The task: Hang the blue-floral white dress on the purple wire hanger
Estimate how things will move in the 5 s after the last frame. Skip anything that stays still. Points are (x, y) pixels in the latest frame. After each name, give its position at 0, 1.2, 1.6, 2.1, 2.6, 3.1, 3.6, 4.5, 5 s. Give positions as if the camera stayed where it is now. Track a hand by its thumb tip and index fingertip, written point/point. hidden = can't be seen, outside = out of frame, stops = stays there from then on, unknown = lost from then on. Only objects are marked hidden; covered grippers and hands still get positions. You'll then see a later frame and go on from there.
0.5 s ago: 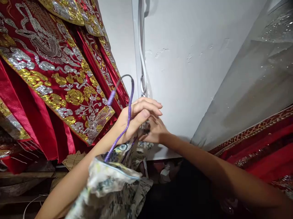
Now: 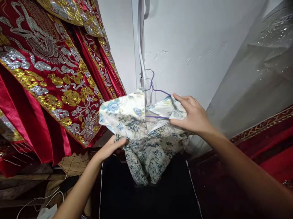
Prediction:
blue-floral white dress: (144, 137) (145, 137) (148, 135) (153, 142) (146, 138) (149, 151) (148, 180) (145, 144) (147, 144)
purple wire hanger: (152, 91) (149, 101) (149, 101) (149, 101) (149, 101) (149, 101) (149, 101) (156, 100) (153, 101)
right hand: (171, 118)/(173, 96) (149, 162)/(150, 170) (156, 114)/(155, 119) (151, 122)/(151, 127) (150, 153)/(150, 160) (155, 154)/(155, 162) (144, 164)/(141, 161) (175, 129)/(173, 130) (169, 134)/(164, 132)

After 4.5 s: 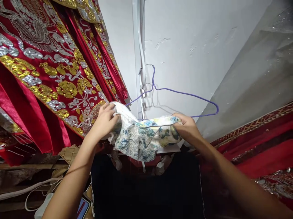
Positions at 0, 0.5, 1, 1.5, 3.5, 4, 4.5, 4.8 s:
blue-floral white dress: (143, 137) (145, 137) (161, 133) (163, 145) (135, 132) (134, 134) (133, 132) (138, 131)
purple wire hanger: (155, 92) (152, 94) (148, 90) (156, 94) (140, 90) stops
left hand: (118, 117)/(117, 122) (122, 106)/(129, 100) (120, 99)/(122, 99) (129, 103)/(130, 97) (120, 125)/(113, 118) (118, 125)/(112, 117) (118, 124)/(114, 118) (118, 124)/(114, 119)
right hand: (174, 122)/(172, 124) (168, 127)/(163, 125) (188, 101)/(186, 107) (174, 127)/(173, 133) unknown

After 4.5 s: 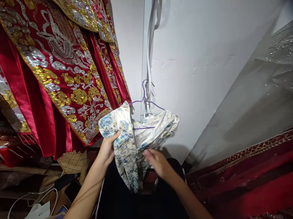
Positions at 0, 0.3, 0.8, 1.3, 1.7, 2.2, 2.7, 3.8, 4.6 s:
blue-floral white dress: (135, 143) (140, 142) (145, 139) (143, 140) (142, 138) (143, 138) (142, 147) (153, 170) (142, 149)
left hand: (121, 133)/(117, 126) (121, 133)/(117, 128) (146, 164)/(147, 163) (141, 161)/(143, 163) (141, 148)/(141, 145) (130, 106)/(132, 107) (118, 143)/(120, 146) (134, 172)/(126, 176) (119, 125)/(123, 122)

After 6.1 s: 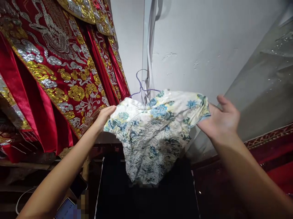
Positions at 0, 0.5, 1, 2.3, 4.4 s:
blue-floral white dress: (152, 134) (111, 179) (145, 137) (142, 133) (155, 164)
purple wire hanger: (142, 91) (110, 128) (168, 94) (148, 103) (148, 103)
left hand: (117, 106)/(119, 109) (125, 105)/(140, 117) (114, 113)/(126, 118) (142, 166)/(140, 158) (159, 149)/(162, 150)
right hand: (220, 98)/(184, 102) (147, 144)/(148, 116) (179, 122)/(185, 106) (146, 157)/(146, 167) unknown

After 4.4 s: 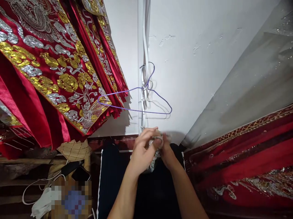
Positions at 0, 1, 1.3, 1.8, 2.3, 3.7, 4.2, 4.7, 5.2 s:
blue-floral white dress: (154, 152) (144, 135) (148, 132) (162, 128) (166, 152) (140, 123) (135, 128) (136, 126) (145, 122)
purple wire hanger: (144, 93) (156, 90) (150, 89) (149, 88) (156, 102) (145, 77) (140, 89) stops
left hand: (157, 137)/(160, 138) (121, 123)/(118, 127) (124, 105)/(132, 98) (131, 93)/(132, 97) (145, 99)/(146, 100) (119, 132)/(123, 128) (132, 145)/(126, 137) (126, 147)/(117, 143) (144, 150)/(146, 152)

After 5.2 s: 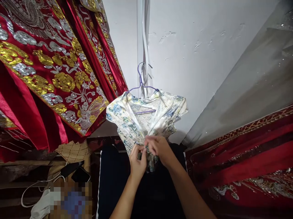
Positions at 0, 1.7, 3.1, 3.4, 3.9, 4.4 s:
blue-floral white dress: (144, 122) (150, 147) (141, 131) (145, 126) (156, 125) (146, 128)
purple wire hanger: (142, 88) (142, 88) (144, 88) (145, 87) (147, 84) (141, 86)
left hand: (144, 151)/(146, 152) (143, 142)/(146, 143) (116, 108)/(123, 103) (119, 105)/(122, 104) (116, 100)/(116, 101) (120, 96)/(118, 101)
right hand: (145, 136)/(145, 146) (153, 136)/(146, 140) (167, 112)/(162, 102) (175, 100)/(178, 87) (191, 95)/(187, 102) (189, 94)/(170, 104)

